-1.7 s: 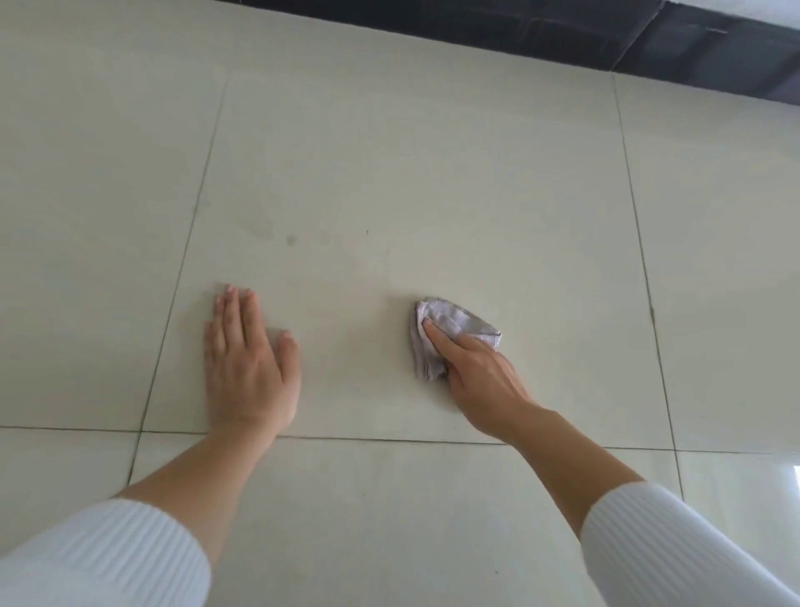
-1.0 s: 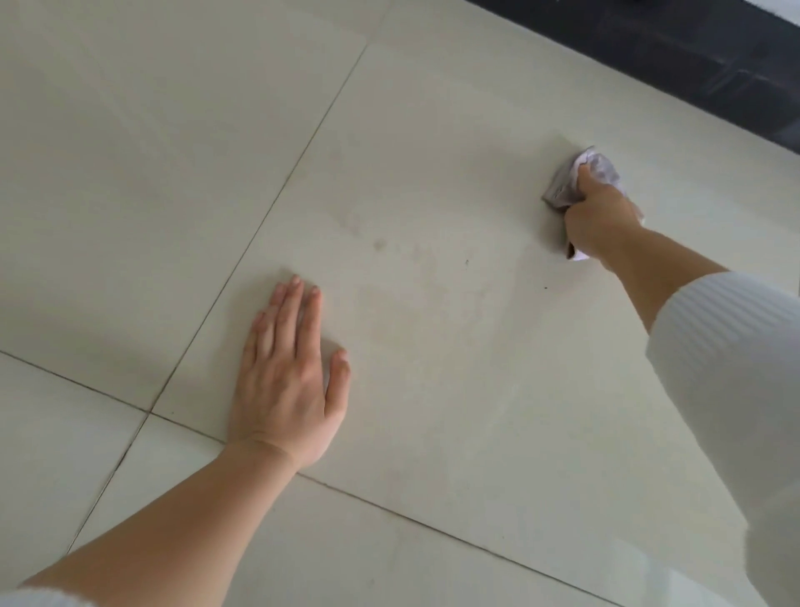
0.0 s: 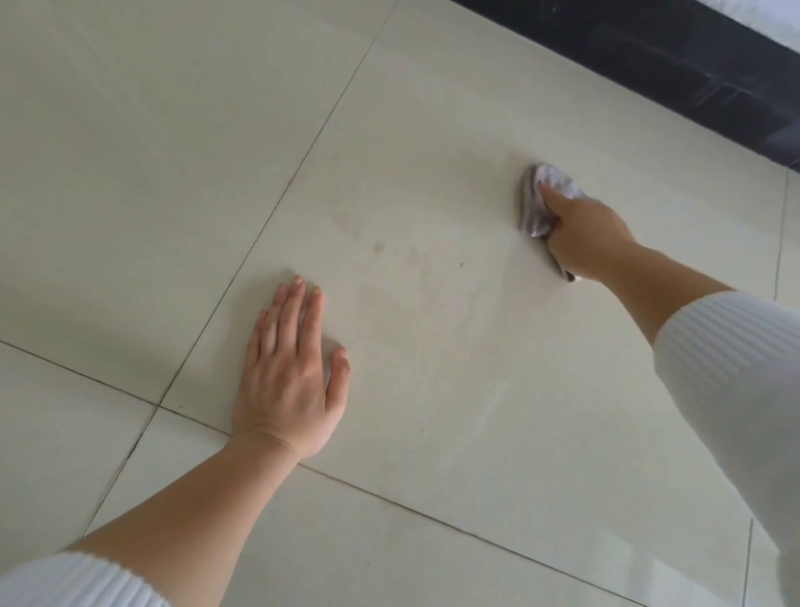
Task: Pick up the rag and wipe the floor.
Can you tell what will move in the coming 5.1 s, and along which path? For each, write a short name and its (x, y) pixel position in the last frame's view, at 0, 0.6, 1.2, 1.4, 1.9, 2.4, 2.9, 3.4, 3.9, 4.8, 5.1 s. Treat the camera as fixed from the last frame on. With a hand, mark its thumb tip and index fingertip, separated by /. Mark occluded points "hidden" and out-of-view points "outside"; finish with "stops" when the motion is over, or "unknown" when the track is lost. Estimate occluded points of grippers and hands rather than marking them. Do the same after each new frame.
light purple-gray rag: (552, 210) (517, 274) (561, 296) (451, 322) (491, 161) (472, 215) (566, 151) (445, 301) (297, 606) outside outside
left hand: (336, 346)/(308, 292) (335, 347)/(307, 293) (334, 347)/(306, 293) (335, 347)/(307, 293) (335, 347)/(307, 293) (336, 349)/(310, 295) (336, 349)/(308, 295) (336, 350)/(312, 293) (332, 380)/(317, 311) (159, 572)/(166, 491) outside/(195, 507)
right hand: (549, 214)/(531, 171) (520, 308)/(492, 258) (548, 311)/(566, 264) (447, 359)/(433, 317) (485, 180)/(475, 133) (487, 245)/(448, 203) (565, 188)/(547, 133) (456, 326)/(419, 285) outside/(260, 581) outside outside/(376, 594)

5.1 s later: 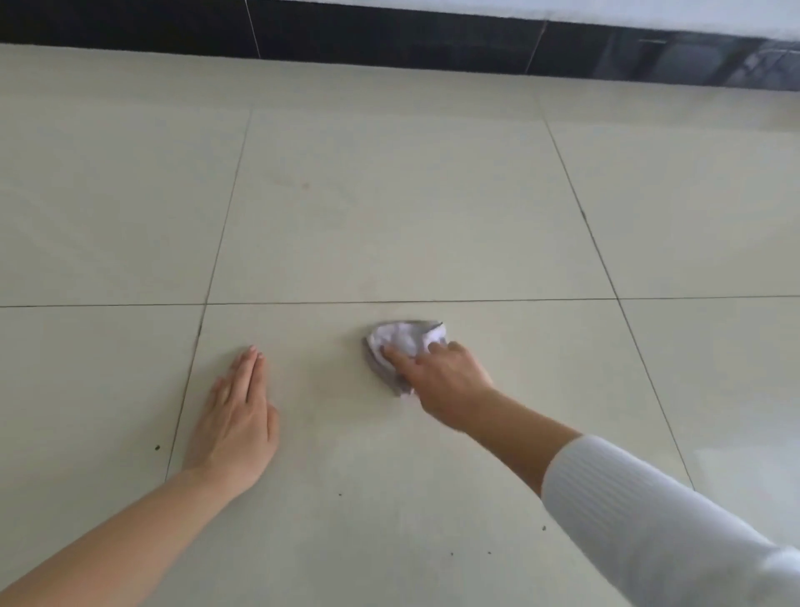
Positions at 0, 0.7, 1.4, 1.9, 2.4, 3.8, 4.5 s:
light purple-gray rag: (404, 350) (382, 495) (510, 316) (270, 493) (301, 320) (388, 335) (187, 367)
left hand: (267, 398)/(254, 360) (274, 420)/(257, 372) (269, 404)/(260, 356) (206, 410)/(181, 377) (194, 417)/(183, 370) (129, 438)/(126, 382) outside
right hand: (419, 374)/(384, 339) (388, 529)/(360, 485) (503, 328)/(514, 300) (312, 515)/(281, 497) (295, 343)/(282, 304) (378, 354)/(370, 314) (191, 384)/(167, 340)

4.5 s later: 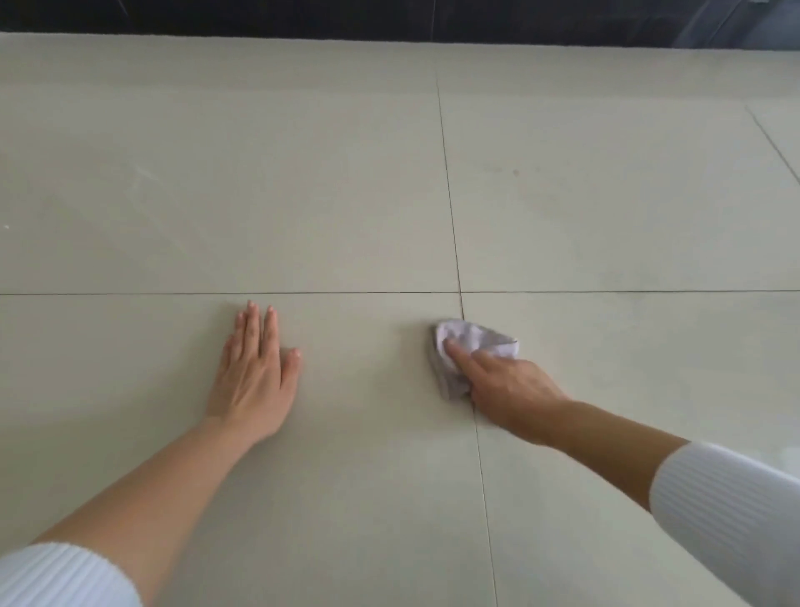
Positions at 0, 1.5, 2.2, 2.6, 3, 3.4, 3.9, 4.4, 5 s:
light purple-gray rag: (470, 354) (422, 171) (414, 129) (305, 187) (350, 110) (299, 159) (289, 291) (293, 249) (273, 195)
left hand: (295, 350)/(267, 311) (254, 250)/(238, 224) (255, 250)/(239, 225) (255, 249)/(239, 226) (256, 251)/(239, 226) (256, 249)/(241, 225) (230, 270)/(217, 239) (137, 295)/(117, 269) (137, 295)/(118, 271)
right hand: (475, 372)/(447, 328) (415, 187)/(418, 161) (411, 143)/(407, 130) (338, 193)/(312, 186) (346, 124)/(350, 107) (300, 171)/(281, 157) (300, 317)/(257, 282) (320, 275)/(295, 244) (261, 213)/(272, 184)

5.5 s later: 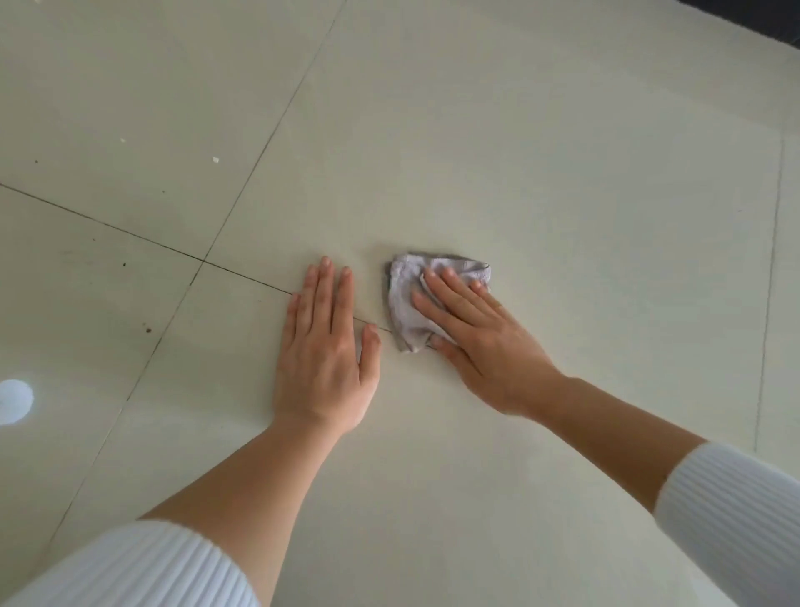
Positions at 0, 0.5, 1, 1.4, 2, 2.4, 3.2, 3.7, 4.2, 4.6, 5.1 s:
light purple-gray rag: (432, 295) (431, 97) (559, 231) (424, 447) (583, 429) (336, 572) (446, 475) outside hidden hidden hidden
left hand: (364, 324)/(339, 275) (365, 323)/(341, 271) (374, 329)/(341, 266) (338, 393)/(322, 317) (303, 491)/(296, 391) (277, 510)/(279, 409) (255, 523)/(263, 422) (216, 516)/(210, 419) unknown
right hand: (437, 335)/(419, 294) (413, 115)/(415, 86) (545, 258)/(548, 219) (429, 499)/(416, 442) (563, 471)/(567, 416) outside/(340, 561) (495, 513)/(499, 460) outside unknown

